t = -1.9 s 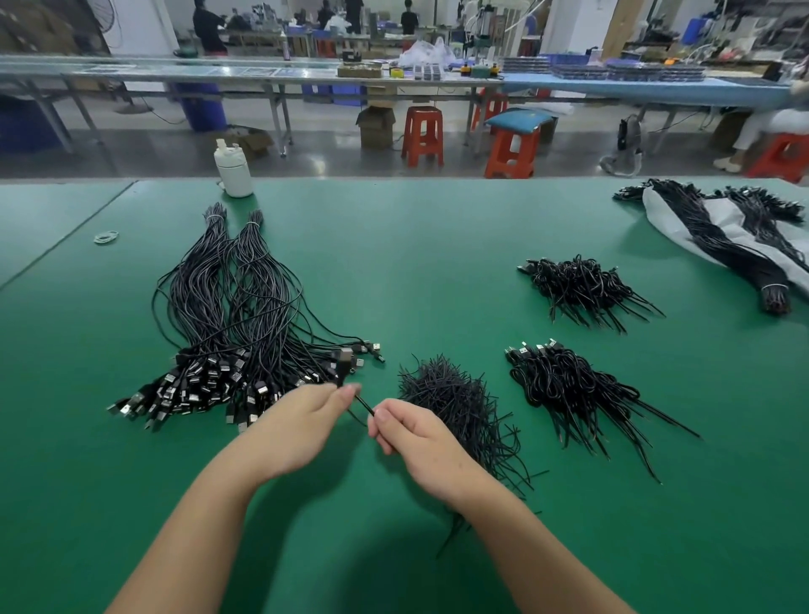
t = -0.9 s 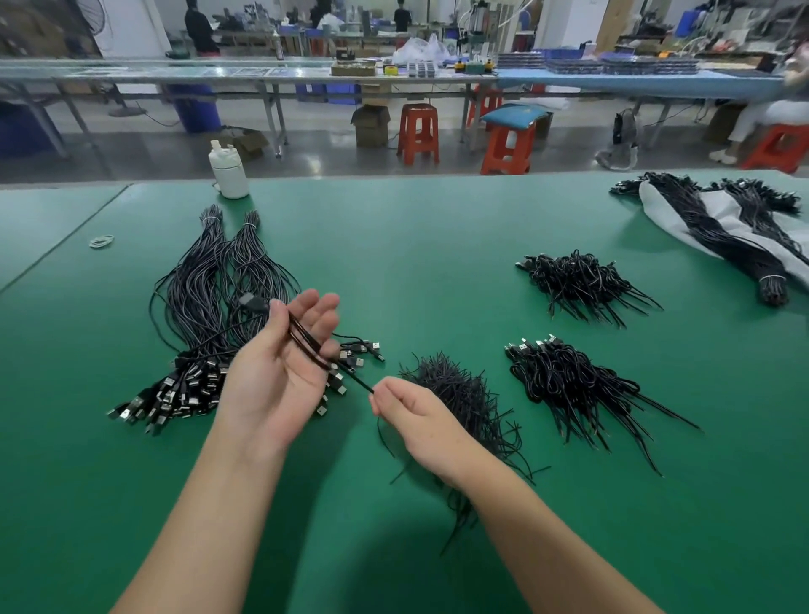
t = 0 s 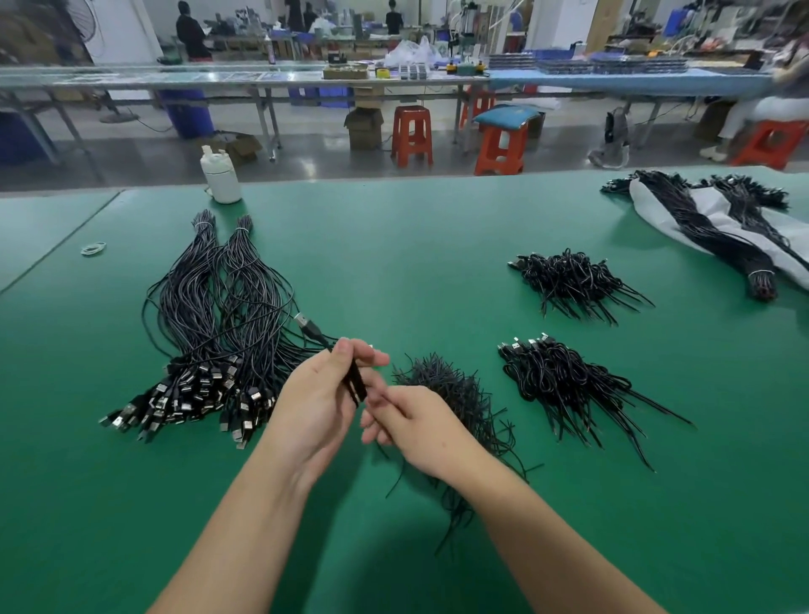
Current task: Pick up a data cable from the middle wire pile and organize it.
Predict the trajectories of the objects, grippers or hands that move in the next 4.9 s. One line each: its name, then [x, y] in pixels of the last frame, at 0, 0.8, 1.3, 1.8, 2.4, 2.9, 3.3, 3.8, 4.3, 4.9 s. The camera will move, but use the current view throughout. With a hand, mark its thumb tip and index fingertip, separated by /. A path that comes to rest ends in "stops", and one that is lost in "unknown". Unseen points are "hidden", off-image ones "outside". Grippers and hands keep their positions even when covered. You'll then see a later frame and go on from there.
black USB data cable: [353, 377] [382, 393] [382, 400] [404, 388] [434, 383] [391, 407] [401, 397] [406, 398] [405, 416] [387, 441]
black twist tie: hidden hidden [381, 450] [381, 450] [372, 448] [394, 422] [405, 410] [410, 409] [409, 411] [396, 434]
left hand: [346, 340]/[376, 353] [380, 389]/[382, 368] [401, 404]/[390, 411] [394, 396]/[397, 386] [359, 446]/[356, 447] [391, 412]/[394, 430] [396, 416]/[412, 416] [390, 416]/[394, 419] [398, 406]/[406, 412] [400, 413]/[386, 433]
right hand: [370, 400]/[366, 427] [388, 412]/[398, 411] [384, 418]/[369, 405] [411, 397]/[407, 422] [441, 395]/[437, 424] [402, 417]/[402, 444] [411, 404]/[408, 426] [411, 401]/[411, 429] [397, 423]/[402, 433] [392, 444]/[419, 463]

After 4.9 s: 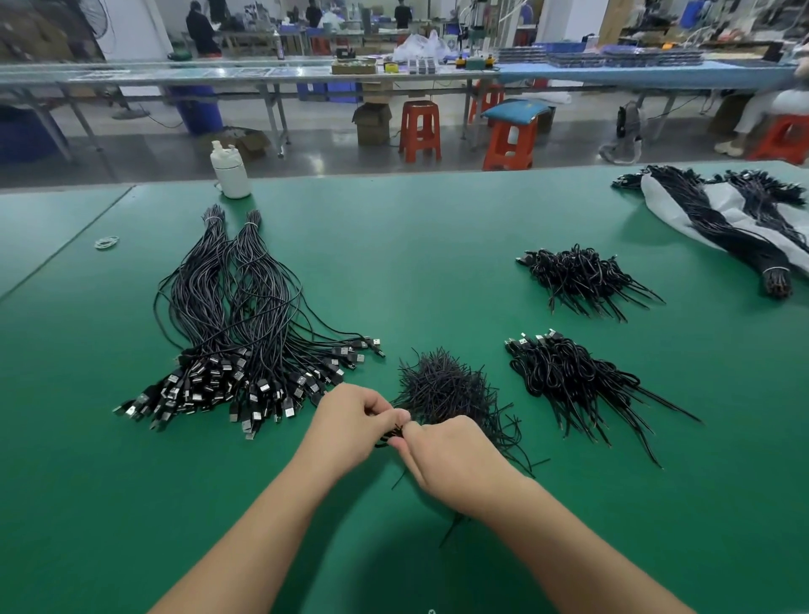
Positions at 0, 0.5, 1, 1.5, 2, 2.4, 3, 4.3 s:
black USB data cable: [393, 433] [400, 440] [391, 434] [406, 389] [408, 398] [420, 414] [424, 396] [555, 337]
black twist tie: [402, 427] [401, 436] [390, 412] [400, 403] [394, 387] [408, 389] [404, 401] hidden
left hand: [407, 405]/[393, 425] [392, 436]/[397, 443] [388, 421]/[390, 424] [397, 401]/[392, 405] [387, 387]/[387, 394] [398, 396]/[395, 405] [399, 401]/[393, 412] [326, 416]/[327, 407]
right hand: [398, 436]/[425, 455] [390, 445]/[415, 449] [411, 427]/[397, 410] [403, 403]/[402, 391] [401, 408]/[393, 384] [411, 382]/[406, 379] [401, 409]/[397, 400] [562, 340]/[563, 352]

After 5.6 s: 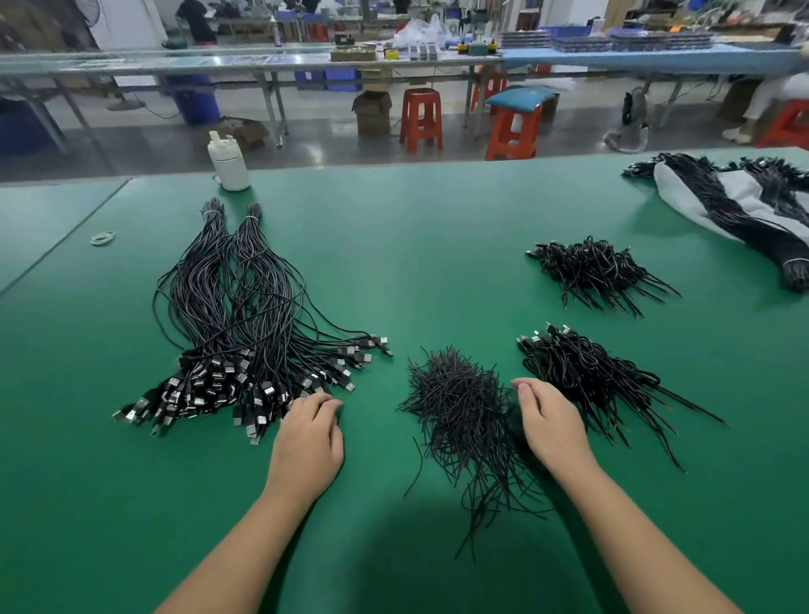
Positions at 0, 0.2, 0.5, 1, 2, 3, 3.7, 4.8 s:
black USB data cable: hidden hidden hidden hidden [363, 361] [412, 373] [405, 415] [325, 374]
left hand: [331, 427]/[336, 409] [331, 427]/[337, 410] [331, 427]/[337, 411] [323, 430]/[325, 402] [371, 389]/[386, 380] [433, 365]/[459, 369] [409, 429]/[407, 485] [313, 328]/[344, 337]
right hand: [524, 385]/[514, 380] [540, 421]/[542, 402] [513, 402]/[522, 384] [534, 396]/[530, 378] [535, 399]/[524, 388] [427, 387]/[417, 417] [422, 384]/[439, 426] [386, 430]/[399, 465]

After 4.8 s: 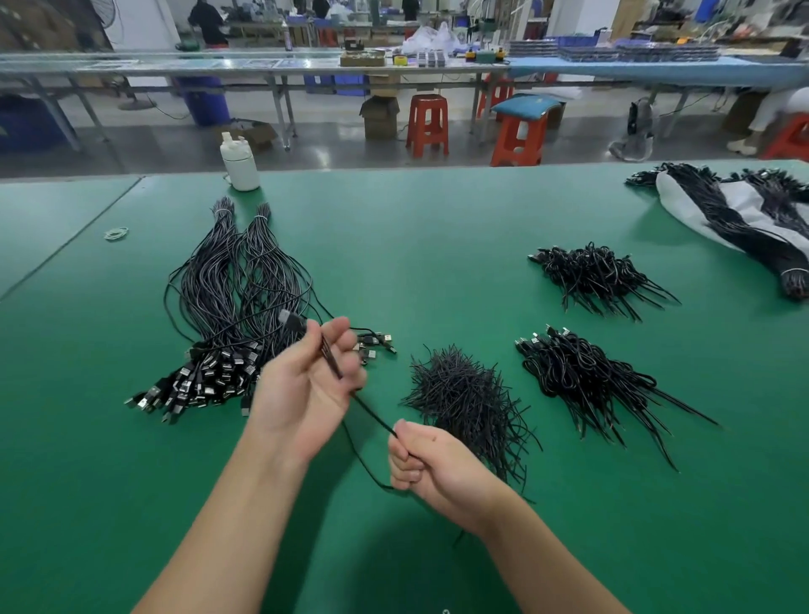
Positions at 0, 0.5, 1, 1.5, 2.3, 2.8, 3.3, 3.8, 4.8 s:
black USB data cable: [334, 365] [370, 392] [321, 373] [346, 387] [381, 392] [413, 387] [410, 380] [418, 393] [452, 389]
black twist tie: [418, 469] [418, 469] [418, 469] [418, 469] [418, 469] [418, 469] [418, 469] [418, 469] [404, 431]
left hand: [323, 320]/[353, 328] [365, 387]/[380, 404] [330, 342]/[353, 364] [349, 369]/[378, 378] [389, 356]/[399, 381] [412, 380]/[428, 407] [417, 366]/[396, 378] [426, 387]/[413, 397] [392, 436]/[387, 440]
right hand: [390, 420]/[402, 454] [385, 404]/[389, 432] [381, 374]/[402, 413] [381, 364]/[388, 397] [369, 417]/[372, 387] [396, 411]/[404, 388] [416, 398]/[418, 398] [411, 410]/[404, 405] [453, 393]/[454, 409]

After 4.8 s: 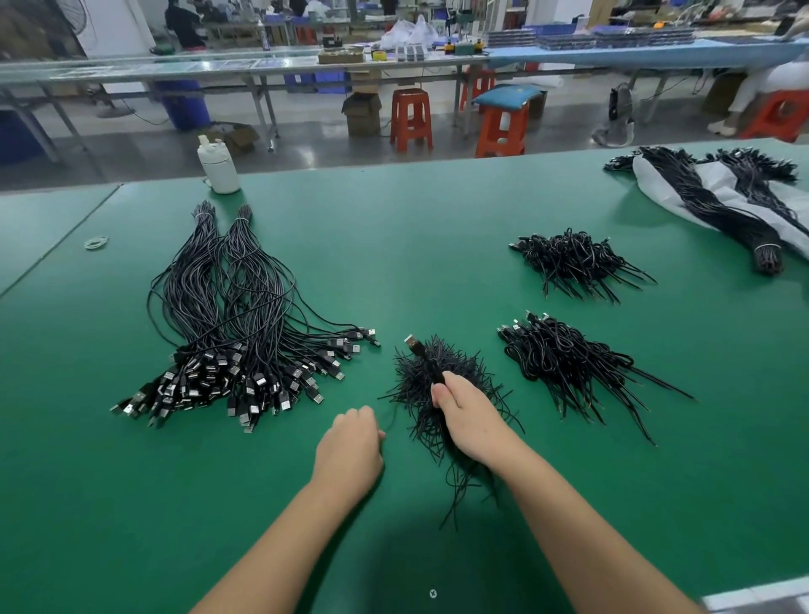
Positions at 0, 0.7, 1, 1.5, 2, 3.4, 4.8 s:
black USB data cable: [432, 377] [418, 381] [425, 388] [421, 393] [411, 407] [401, 375] [428, 391]
black twist tie: [389, 422] [414, 392] [417, 391] [422, 388] [413, 398] [391, 374] [409, 382]
left hand: [378, 427]/[373, 431] [410, 397]/[418, 391] [403, 390]/[416, 397] [413, 386]/[417, 393] [412, 396]/[409, 402] [387, 372]/[389, 375] [403, 383]/[403, 388]
right hand: [433, 381]/[435, 396] [418, 385]/[414, 405] [419, 387]/[430, 409] [412, 401]/[426, 420] [408, 413]/[424, 419] [414, 385]/[411, 367] [425, 379]/[404, 375]

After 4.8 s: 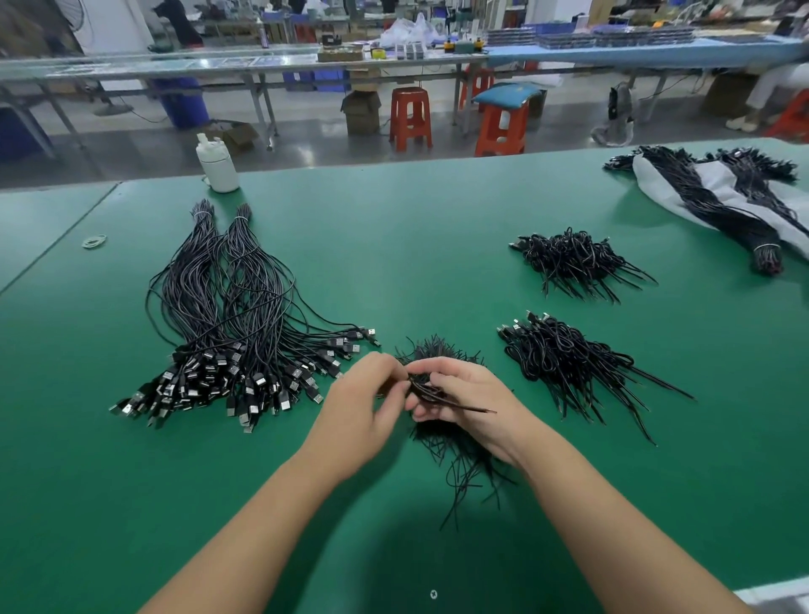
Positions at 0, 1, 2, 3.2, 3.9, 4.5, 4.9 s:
black USB data cable: hidden hidden hidden hidden [362, 337] [368, 346] [409, 447]
black twist tie: [410, 382] [407, 382] [433, 387] hidden hidden hidden hidden
left hand: [403, 384]/[404, 389] [401, 381]/[402, 387] [405, 398]/[423, 391] [330, 408]/[332, 406] [353, 334]/[373, 315] [384, 355]/[387, 362] [419, 422]/[419, 427]
right hand: [426, 380]/[405, 376] [411, 386]/[404, 369] [432, 391]/[433, 415] [492, 364]/[488, 363] [503, 367]/[494, 360] [504, 365]/[494, 360] [499, 357]/[482, 359]

